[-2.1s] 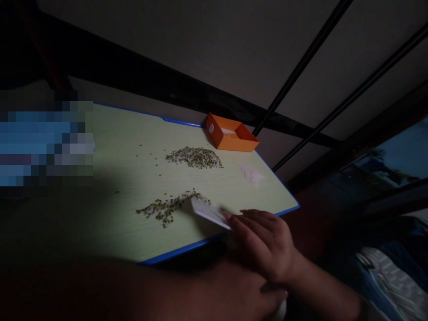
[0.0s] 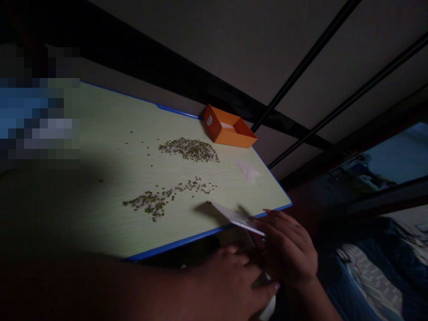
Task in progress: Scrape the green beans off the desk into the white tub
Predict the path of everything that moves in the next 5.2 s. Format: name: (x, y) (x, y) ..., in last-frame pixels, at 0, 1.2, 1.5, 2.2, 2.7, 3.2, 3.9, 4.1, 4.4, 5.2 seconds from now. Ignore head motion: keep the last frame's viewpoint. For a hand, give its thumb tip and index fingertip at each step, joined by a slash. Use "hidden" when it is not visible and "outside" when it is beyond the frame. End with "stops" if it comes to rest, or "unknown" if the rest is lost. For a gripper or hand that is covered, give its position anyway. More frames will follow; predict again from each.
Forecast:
white plastic scraper card: (237, 219) (236, 220) (243, 222) (233, 224) (234, 219) (233, 218) (268, 205) (262, 205) (246, 206) (245, 209)
left hand: outside/(280, 286) outside/(280, 285) outside/(281, 285) outside/(280, 286) outside/(280, 287) outside/(279, 290) outside/(283, 286) outside/(282, 286) outside/(281, 285) (249, 305)/(271, 287)
right hand: (267, 236)/(254, 228) (264, 238)/(253, 230) (270, 241)/(259, 228) (262, 239)/(250, 231) (262, 235)/(251, 228) (262, 233)/(249, 226) (290, 212)/(288, 203) (281, 195)/(277, 194) (262, 194)/(258, 195) (256, 195)/(254, 196)

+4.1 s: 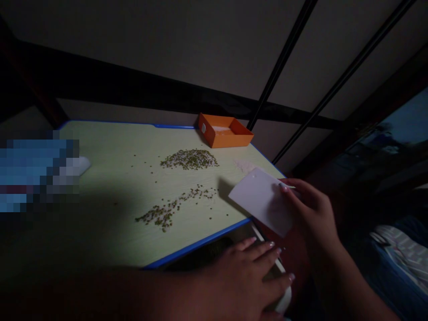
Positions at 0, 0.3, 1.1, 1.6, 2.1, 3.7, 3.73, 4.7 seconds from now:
white plastic scraper card: (263, 201) (249, 203) (249, 206) (239, 206) (258, 203) (228, 218) (228, 218) (239, 201)
left hand: outside/(295, 277) outside/(294, 276) (265, 298)/(285, 278) (279, 299)/(296, 275) (280, 296)/(295, 275) unknown
right hand: (279, 188)/(276, 187) (262, 190)/(259, 191) (256, 192)/(257, 192) (250, 187)/(250, 191) (275, 196)/(274, 196) (243, 235)/(238, 229) (243, 235)/(239, 229) (252, 212)/(246, 210)

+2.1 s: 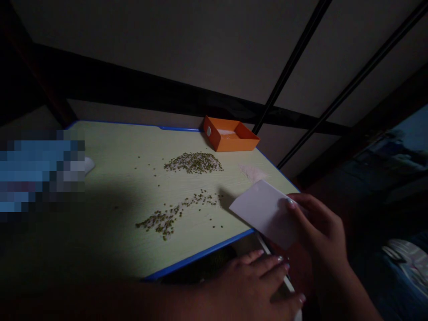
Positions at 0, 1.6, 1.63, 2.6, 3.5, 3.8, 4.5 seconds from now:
white plastic scraper card: (265, 211) (234, 227) (234, 227) (245, 208) (244, 211) (235, 206) (256, 211)
right hand: (285, 205)/(283, 205) (250, 248)/(245, 240) (250, 248)/(246, 241) (260, 222)/(253, 218) (263, 227)/(256, 220) (249, 223)/(245, 218) (273, 225)/(268, 225)

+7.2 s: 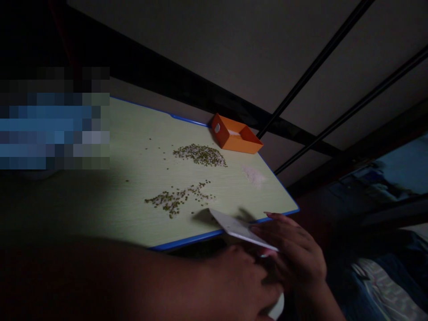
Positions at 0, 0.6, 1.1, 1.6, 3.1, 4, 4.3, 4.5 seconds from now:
white plastic scraper card: (241, 230) (238, 217) (241, 210) (243, 205) (242, 210) (240, 217) (244, 218) (242, 223)
right hand: (264, 251)/(253, 235) (254, 236)/(250, 227) (257, 232)/(252, 222) (258, 225)/(254, 216) (261, 234)/(253, 223) (262, 242)/(255, 231) (265, 239)/(256, 230) (264, 237)/(257, 232)

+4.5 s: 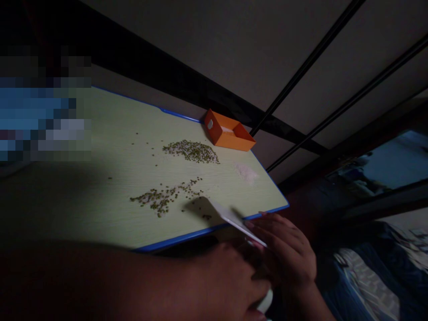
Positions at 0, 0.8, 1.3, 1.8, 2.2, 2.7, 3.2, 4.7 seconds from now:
white plastic scraper card: (233, 221) (227, 222) (228, 224) (231, 223) (245, 201) (233, 182) (228, 177) (248, 186)
white plastic tub: hidden hidden hidden hidden hidden (209, 304) outside (180, 285)
left hand: outside/(264, 286) outside/(261, 290) outside/(262, 288) outside/(261, 289) (259, 304)/(272, 280) outside/(277, 273) outside/(260, 280) (133, 284)/(103, 268)
right hand: (255, 235)/(248, 230) (245, 241)/(240, 233) (247, 242)/(240, 235) (254, 240)/(245, 234) (270, 204)/(260, 222) (253, 172)/(241, 182) (246, 167)/(240, 161) (266, 182)/(255, 172)

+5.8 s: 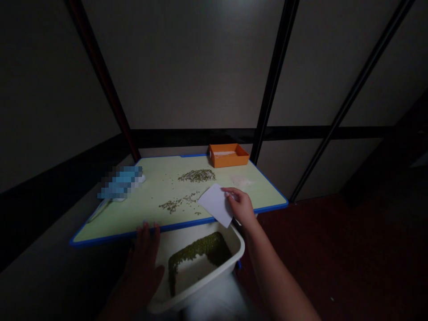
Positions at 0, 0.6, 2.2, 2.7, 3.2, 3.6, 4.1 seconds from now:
white plastic scraper card: (217, 204) (229, 194) (238, 180) (232, 182) stops
white plastic tub: (195, 262) (196, 262) (197, 258) (188, 265) (178, 272) (150, 298) (176, 284)
left hand: (154, 261)/(156, 228) (151, 259)/(156, 228) (169, 254)/(162, 244) unknown
right hand: (227, 194)/(221, 190) (240, 186)/(235, 181) (251, 177)/(248, 174) (243, 177)/(242, 176) stops

